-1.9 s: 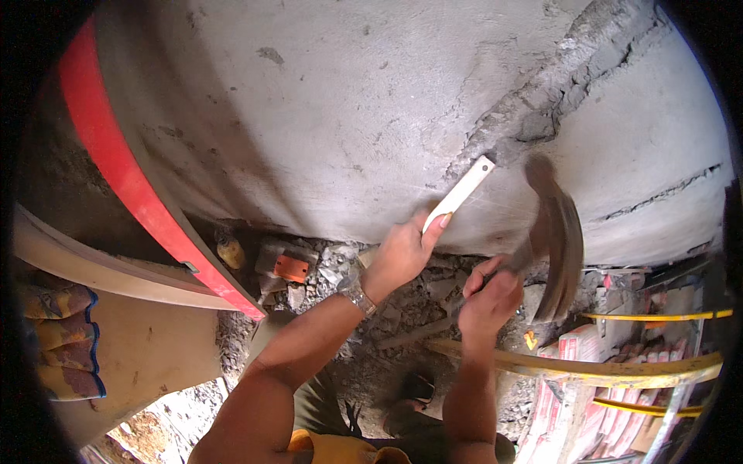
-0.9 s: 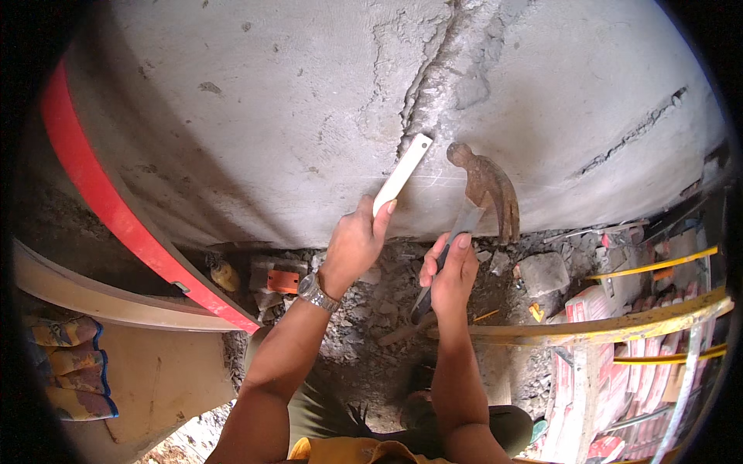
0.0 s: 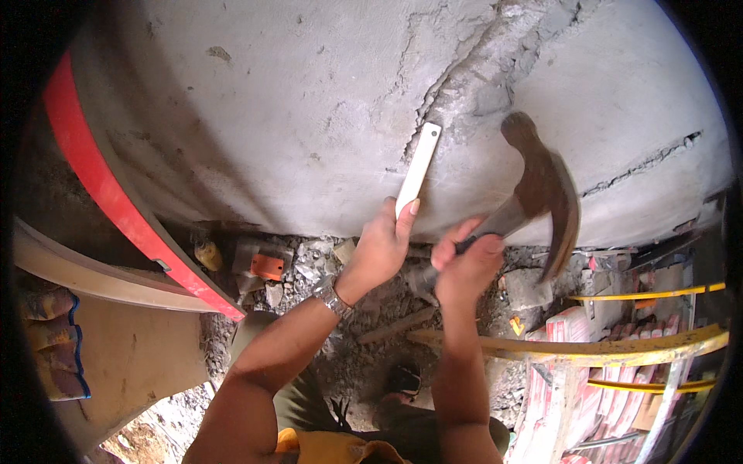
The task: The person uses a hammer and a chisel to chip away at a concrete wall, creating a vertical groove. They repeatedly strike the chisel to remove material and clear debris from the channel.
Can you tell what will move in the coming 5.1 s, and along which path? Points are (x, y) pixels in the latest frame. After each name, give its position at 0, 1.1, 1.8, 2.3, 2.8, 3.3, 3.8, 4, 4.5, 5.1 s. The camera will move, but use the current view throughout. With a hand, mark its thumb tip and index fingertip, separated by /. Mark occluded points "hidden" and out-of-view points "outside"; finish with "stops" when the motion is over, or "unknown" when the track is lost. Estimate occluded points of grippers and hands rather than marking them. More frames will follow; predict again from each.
claw hammer with gray handle: (511, 215) (423, 235) (439, 250) (409, 285) (395, 226) (420, 247) (451, 281) (414, 223) (404, 223) (437, 240)
chisel with white tube handle: (418, 168) (378, 161) (375, 182) (378, 180) (368, 178) (382, 187) (389, 179) (385, 178) (384, 177) (408, 218)
left hand: (410, 206)/(398, 219) (359, 194)/(352, 213) (351, 205)/(336, 206) (355, 203)/(340, 201) (353, 203)/(337, 199) (364, 217)/(346, 215) (367, 205)/(350, 205) (365, 206)/(348, 203) (364, 206)/(345, 204) (382, 240)/(368, 255)
right hand: (480, 215)/(445, 234) (412, 251)/(401, 248) (421, 259)/(404, 260) (379, 234)/(370, 237) (381, 227)/(370, 228) (399, 235)/(386, 252) (422, 244)/(405, 263) (391, 227)/(380, 236) (387, 226)/(379, 230) (407, 234)/(396, 247)

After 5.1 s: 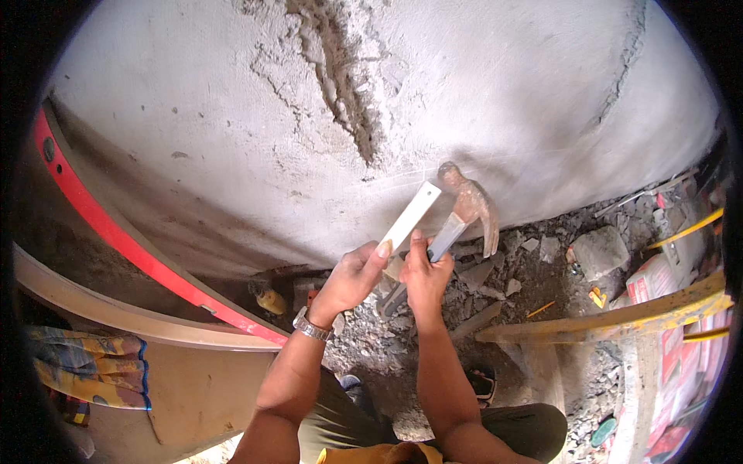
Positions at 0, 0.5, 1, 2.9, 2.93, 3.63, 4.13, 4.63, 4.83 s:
claw hammer with gray handle: (452, 230) (468, 231) (449, 287) (478, 239) (477, 244) (471, 307) (435, 316) (407, 299) (412, 310)
chisel with white tube handle: (410, 217) (386, 210) (376, 215) (438, 261) (438, 264) (502, 297) (453, 290) (435, 274) (444, 283)
left hand: (385, 246)/(384, 264) (369, 244)/(363, 239) (353, 235)/(349, 235) (422, 270)/(412, 264) (423, 273)/(415, 266) (466, 287)/(477, 300) (445, 294)/(445, 298) (427, 279)/(424, 281) (438, 286)/(435, 289)
right hand: (418, 233)/(412, 249) (436, 239)/(434, 253) (419, 260)/(417, 277) (463, 254)/(465, 255) (464, 258)/(466, 258) (456, 320)/(478, 306) (427, 370)/(439, 348) (445, 367)/(455, 347) (455, 372)/(465, 349)

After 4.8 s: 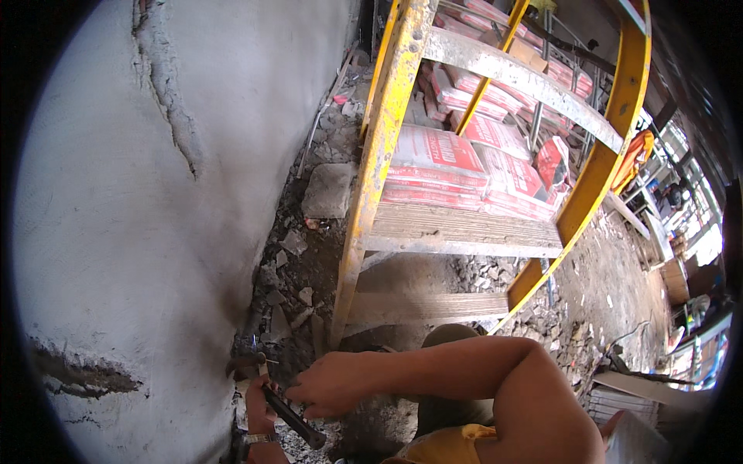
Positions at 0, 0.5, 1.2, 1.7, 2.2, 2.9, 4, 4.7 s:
claw hammer with gray handle: (276, 405) (273, 417) (328, 438) outside hidden outside outside hidden
chisel with white tube handle: (262, 369) (254, 379) hidden hidden hidden hidden hidden outside
left hand: (263, 376)/(265, 379) (257, 389)/(260, 392) (326, 420)/(330, 425) outside outside outside outside outside
right hand: (315, 417)/(303, 398) (309, 419)/(295, 403) (315, 402)/(315, 397) (501, 459)/(484, 429) (537, 406)/(528, 397) (557, 332)/(554, 328) (554, 284)/(556, 292) (597, 305)/(571, 327)

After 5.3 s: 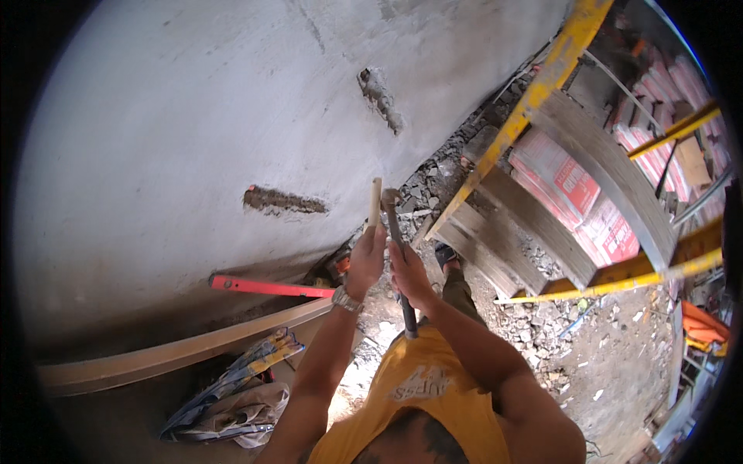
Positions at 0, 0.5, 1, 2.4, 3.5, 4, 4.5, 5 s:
claw hammer with gray handle: (395, 232) (429, 144) (421, 124) (422, 140) (393, 136) (387, 144) (378, 123) (374, 126)
chisel with white tube handle: (375, 205) (373, 114) (371, 98) (382, 107) (351, 108) (345, 112) (346, 114) (340, 108)
left hand: (380, 232)/(380, 227) (364, 142)/(353, 131) (363, 121)/(352, 110) (373, 128)/(363, 118) (351, 133)/(343, 124) (348, 135)/(340, 127) (349, 135)/(342, 129) (348, 132)/(348, 127)
right hand: (394, 246)/(391, 258) (415, 156)/(419, 169) (404, 133)/(407, 146) (399, 135)/(400, 150) (375, 140)/(374, 137) (373, 139)/(378, 140) (374, 133)/(379, 138) (370, 139)/(376, 137)

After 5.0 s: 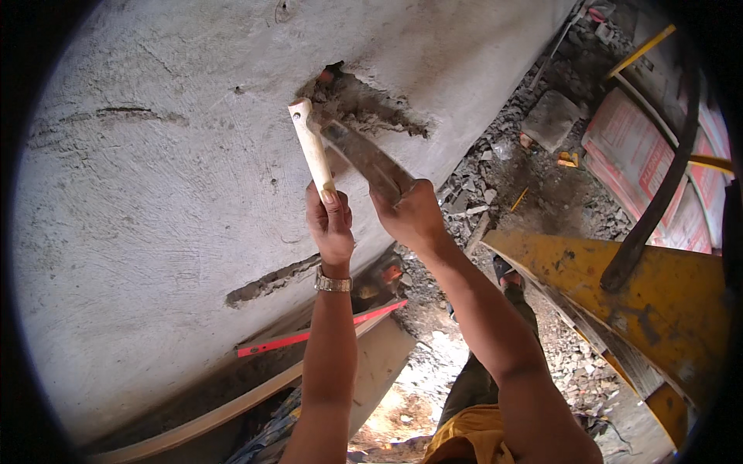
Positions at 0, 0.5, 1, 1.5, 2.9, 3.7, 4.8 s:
claw hammer with gray handle: (374, 168) (447, 210) (417, 218) (388, 218) (488, 186) (485, 312) (376, 381)
chisel with white tube handle: (311, 148) (358, 166) (337, 160) (334, 156) (381, 125) (438, 327) hidden
left hand: (331, 192)/(334, 175) (360, 208)/(357, 200) (338, 200)/(337, 190) (338, 193)/(343, 184) (377, 168)/(370, 159) (438, 343)/(432, 342) (370, 362)/(378, 365)
right hand: (371, 196)/(381, 189) (426, 223)/(433, 243) (383, 218)/(383, 211) (381, 207)/(394, 210) (424, 165)/(432, 197) (484, 324)/(500, 322) outside

